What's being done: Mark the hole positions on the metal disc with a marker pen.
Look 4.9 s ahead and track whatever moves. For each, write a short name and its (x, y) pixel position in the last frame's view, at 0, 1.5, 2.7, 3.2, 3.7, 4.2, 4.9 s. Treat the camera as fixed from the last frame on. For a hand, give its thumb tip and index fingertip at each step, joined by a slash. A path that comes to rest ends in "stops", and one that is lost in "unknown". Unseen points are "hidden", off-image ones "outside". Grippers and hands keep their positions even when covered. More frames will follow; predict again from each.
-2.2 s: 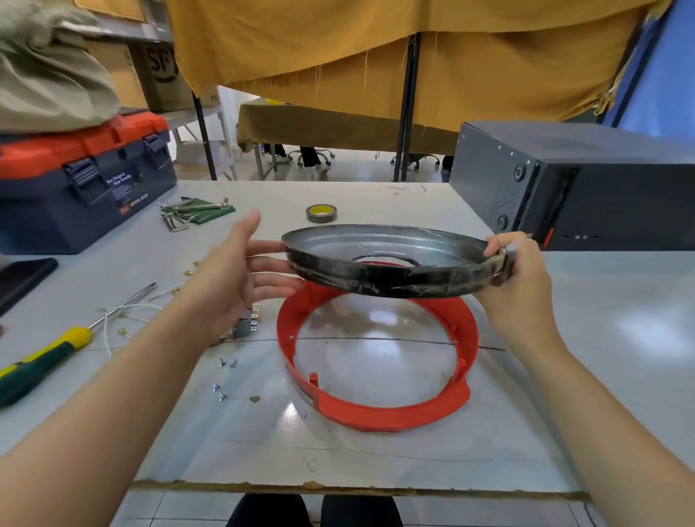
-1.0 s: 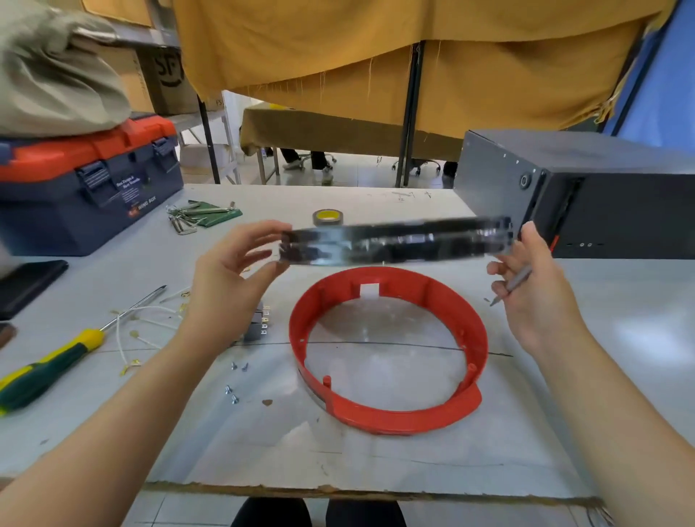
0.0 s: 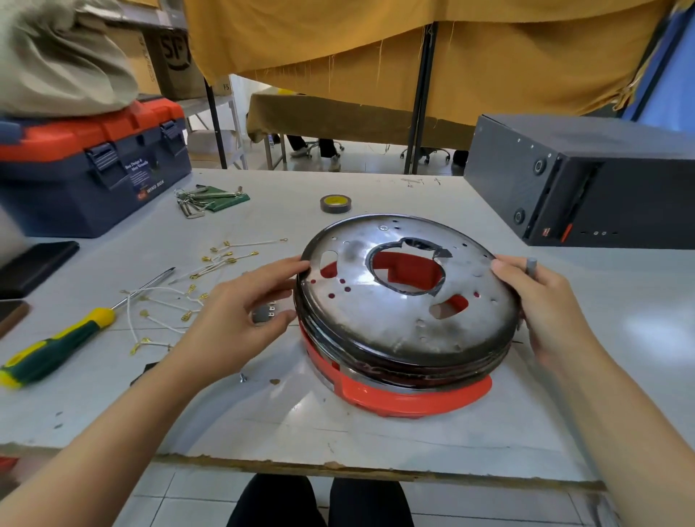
round metal disc with holes: (407, 298) (404, 288) (425, 332) (422, 328) (409, 318) (420, 324) (406, 319)
slim silver pen-shaped screwdriver: (531, 268) hidden (485, 256) (464, 241) (455, 230) (465, 226) (391, 323)
left hand: (294, 311)/(310, 262) (303, 284)/(304, 291) (323, 286)/(287, 312) (312, 292)/(283, 300) (296, 283)/(281, 295) (312, 302)/(294, 311) (313, 296)/(280, 309)
right hand: (491, 262)/(485, 261) (484, 248)/(474, 242) (462, 265)/(450, 250) (445, 249)/(429, 233) (436, 242)/(415, 229) (433, 241)/(437, 233) (377, 380)/(392, 340)

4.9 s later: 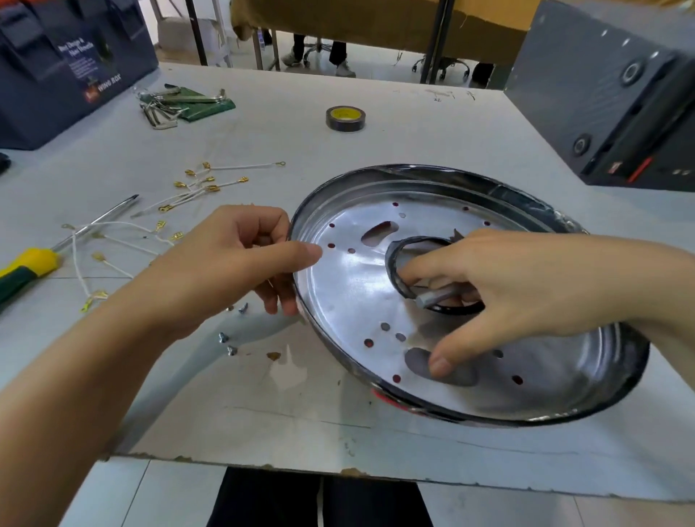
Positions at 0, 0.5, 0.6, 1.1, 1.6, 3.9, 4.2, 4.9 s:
round metal disc with holes: (467, 293) (456, 268) (461, 269) (462, 276) (460, 276) (449, 281) stops
slim silver pen-shaped screwdriver: (440, 294) (437, 279) (435, 280) (444, 290) (434, 289) (417, 284) stops
left hand: (327, 251)/(280, 269) (316, 221)/(288, 229) (315, 223)/(292, 222) (324, 230)/(316, 211) (310, 231)/(307, 215) unknown
right hand: (421, 378)/(435, 314) (414, 355)/(426, 301) (406, 359)/(419, 299) (414, 371)/(415, 298) (404, 376)/(415, 298) (385, 345)/(422, 298) (381, 343)/(418, 300) (376, 348)/(416, 302)

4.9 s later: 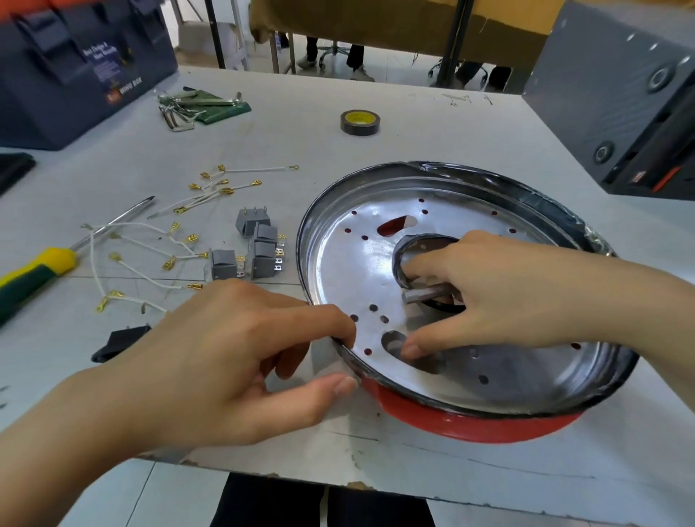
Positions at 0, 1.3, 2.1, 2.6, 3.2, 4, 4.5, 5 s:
slim silver pen-shaped screwdriver: (428, 292) (519, 206) (668, 158) (585, 179) (571, 187) (568, 188) (420, 292) (421, 283)
small silver screw: hidden hidden hidden (418, 316) (378, 351) (374, 353) stops
left hand: (345, 383)/(354, 354) (247, 292)/(254, 298) (367, 223)/(381, 218) (410, 312)/(431, 313) (378, 351)/(386, 357) (378, 354)/(383, 346) (373, 342)/(381, 338) (376, 349)/(383, 340)
right hand: (387, 359)/(428, 313) (490, 208)/(462, 252) outside/(626, 156) (599, 122)/(546, 182) (576, 134)/(537, 193) (573, 130)/(526, 193) (395, 287)/(392, 307) (389, 276)/(392, 298)

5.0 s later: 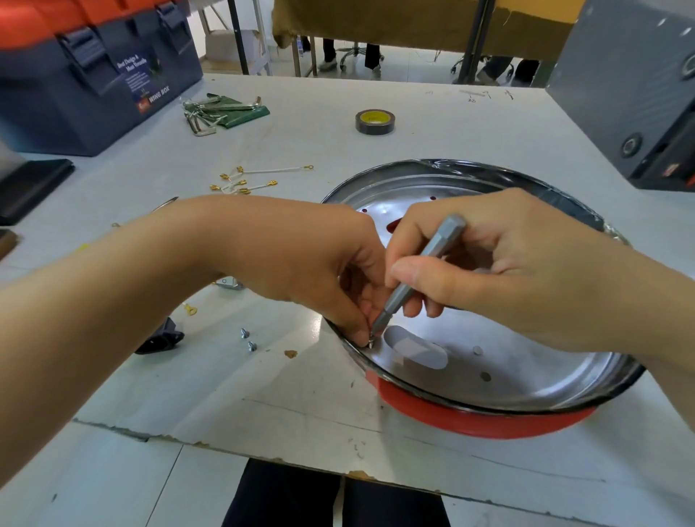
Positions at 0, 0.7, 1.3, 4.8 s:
slim silver pen-shaped screwdriver: (417, 276) (401, 276) (395, 280) hidden
left hand: (378, 342)/(385, 334) (375, 340)/(385, 325) (374, 356)/(390, 339) (373, 359)/(401, 317)
right hand: (386, 269)/(389, 290) (378, 288)/(383, 285) (345, 271)/(400, 278) unknown

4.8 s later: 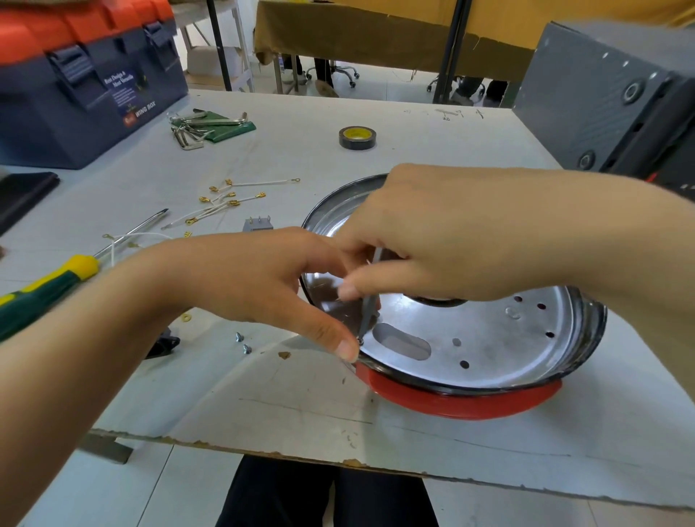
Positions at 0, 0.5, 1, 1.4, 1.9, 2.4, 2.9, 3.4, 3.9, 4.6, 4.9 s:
round metal disc with holes: (451, 288) (451, 289) (450, 287) (451, 288) (455, 288) (434, 281) (411, 281) (490, 324) (490, 315) (480, 314) (483, 344)
red plastic ring base: (448, 324) (448, 324) (448, 324) (448, 324) (450, 326) (427, 319) (406, 316) (472, 340) (466, 339) (450, 343) (447, 349)
slim silver pen-shaped screwdriver: hidden (370, 290) (373, 291) (376, 301) (472, 210) (512, 229) (473, 293) (480, 340) (488, 327) (452, 329) (432, 337)
left hand: (363, 350)/(387, 314) (368, 352)/(403, 315) (364, 353)/(400, 310) (364, 351)/(406, 312) (380, 349)/(403, 313) (452, 398)/(504, 333) (430, 426)/(402, 357) (382, 395)/(437, 346) (378, 365)/(382, 274) (338, 279)/(348, 250) (337, 264)/(362, 249)

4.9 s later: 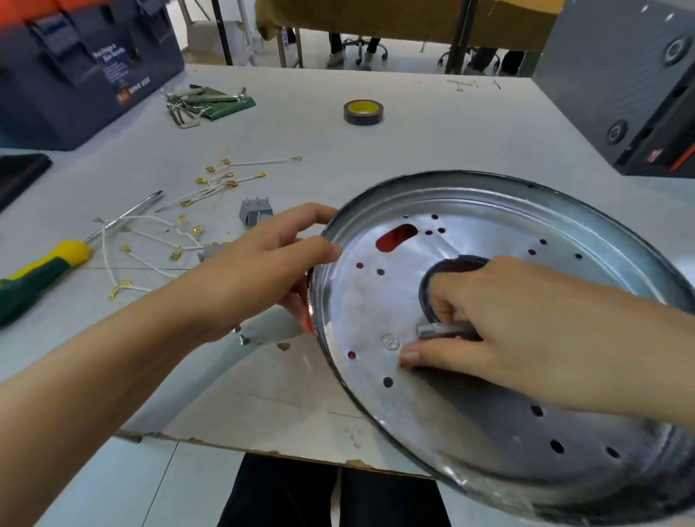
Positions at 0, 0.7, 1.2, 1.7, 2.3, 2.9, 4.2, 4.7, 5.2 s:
round metal disc with holes: (505, 339) (499, 341) (486, 345) (510, 347) stops
red plastic ring base: (462, 342) (461, 344) (470, 359) stops
slim silver pen-shaped screwdriver: (445, 329) (443, 325) (451, 307) (476, 260) (473, 247) (443, 254) (393, 280) (385, 282) (379, 285)
small silver screw: (243, 340) (243, 340) (245, 339) hidden hidden (349, 351) stops
left hand: (339, 249)/(367, 231) (344, 217)/(361, 222) (256, 339)/(267, 337) (282, 251)/(306, 236) (379, 311)/(403, 318) (353, 346)/(363, 352) (358, 336)/(369, 326) (344, 316)/(361, 342) (343, 376)/(364, 343)
right hand: (398, 353)/(431, 324) (394, 365)/(459, 338) (399, 360)/(440, 337) (424, 270)/(470, 306) (466, 170)/(419, 243) (423, 200)/(401, 266) (361, 264)/(351, 280) (351, 260)/(343, 278) (336, 310)/(330, 329)

